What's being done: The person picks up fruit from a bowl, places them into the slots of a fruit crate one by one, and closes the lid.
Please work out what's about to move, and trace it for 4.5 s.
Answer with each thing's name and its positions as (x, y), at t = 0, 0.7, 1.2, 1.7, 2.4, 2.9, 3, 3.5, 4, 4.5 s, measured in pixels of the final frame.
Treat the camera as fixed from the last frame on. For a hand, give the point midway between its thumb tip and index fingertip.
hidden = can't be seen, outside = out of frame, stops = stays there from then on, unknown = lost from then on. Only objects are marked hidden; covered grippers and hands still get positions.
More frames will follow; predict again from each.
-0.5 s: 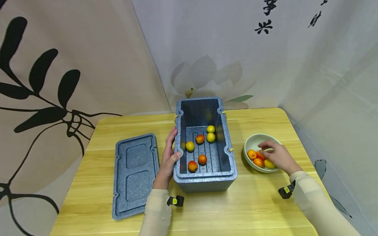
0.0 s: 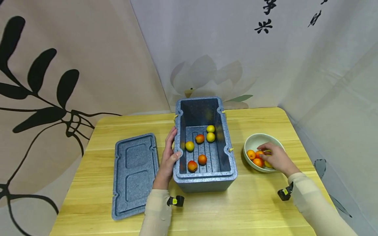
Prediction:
red-orange fruit: (260, 155) (259, 154) (259, 153) (259, 153) (261, 149) (262, 143) (262, 141) (261, 132) (255, 122) (249, 113)
right hand: (255, 152) (254, 153) (254, 152) (254, 152) (255, 148) (256, 142) (257, 141) (256, 131) (250, 121) (244, 112)

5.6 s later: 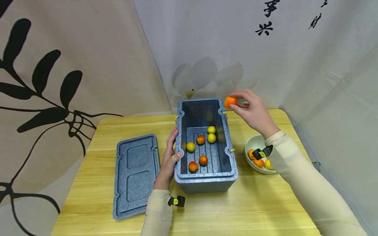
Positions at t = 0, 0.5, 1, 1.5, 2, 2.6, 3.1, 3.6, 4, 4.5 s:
red-orange fruit: (230, 103) (220, 100) (209, 98) (204, 100) (203, 104) (204, 127) stops
right hand: (226, 102) (215, 98) (204, 97) (200, 99) (198, 101) (202, 102) (213, 102) (226, 105) (236, 114) (247, 133)

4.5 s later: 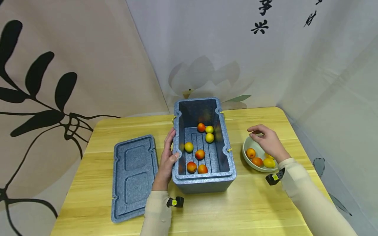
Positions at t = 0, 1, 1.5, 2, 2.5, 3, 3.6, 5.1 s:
orange fruit: (250, 153) (250, 153) (251, 153) (251, 154) (251, 154) (252, 152) (255, 149) (250, 129)
right hand: (245, 132) (248, 150) (247, 152) (245, 152) (245, 152) (246, 150) (249, 148) (245, 127)

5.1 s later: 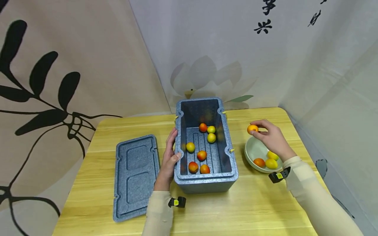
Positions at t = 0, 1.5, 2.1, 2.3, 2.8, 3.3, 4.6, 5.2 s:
orange fruit: (253, 130) (240, 112) (227, 105) (221, 104) (210, 106) (208, 107) (204, 127) (204, 127)
right hand: (247, 128) (234, 111) (220, 104) (215, 104) (203, 106) (201, 108) (214, 107) (235, 113)

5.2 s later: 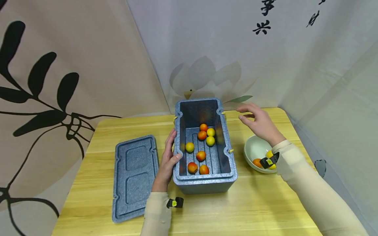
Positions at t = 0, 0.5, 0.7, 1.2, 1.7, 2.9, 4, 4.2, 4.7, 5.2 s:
yellow lemon: (270, 155) (270, 155) (270, 155) (270, 155) (269, 155) (269, 154) (257, 141) (254, 138) (248, 130) (241, 125)
right hand: (234, 114) (249, 128) (253, 131) (259, 138) (262, 148) (261, 154) (251, 137) (249, 135) (243, 127) (235, 122)

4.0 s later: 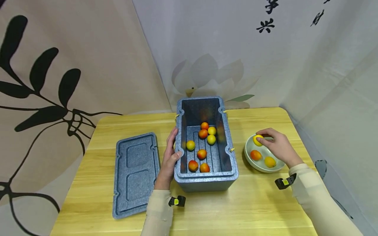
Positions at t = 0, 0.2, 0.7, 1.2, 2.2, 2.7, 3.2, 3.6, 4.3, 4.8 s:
yellow lemon: (258, 140) (256, 137) (250, 129) (243, 124) (219, 112) (211, 111) (192, 155) stops
right hand: (253, 136) (251, 134) (245, 126) (237, 121) (213, 109) (205, 109) (206, 109) (212, 109) (236, 112) (249, 123)

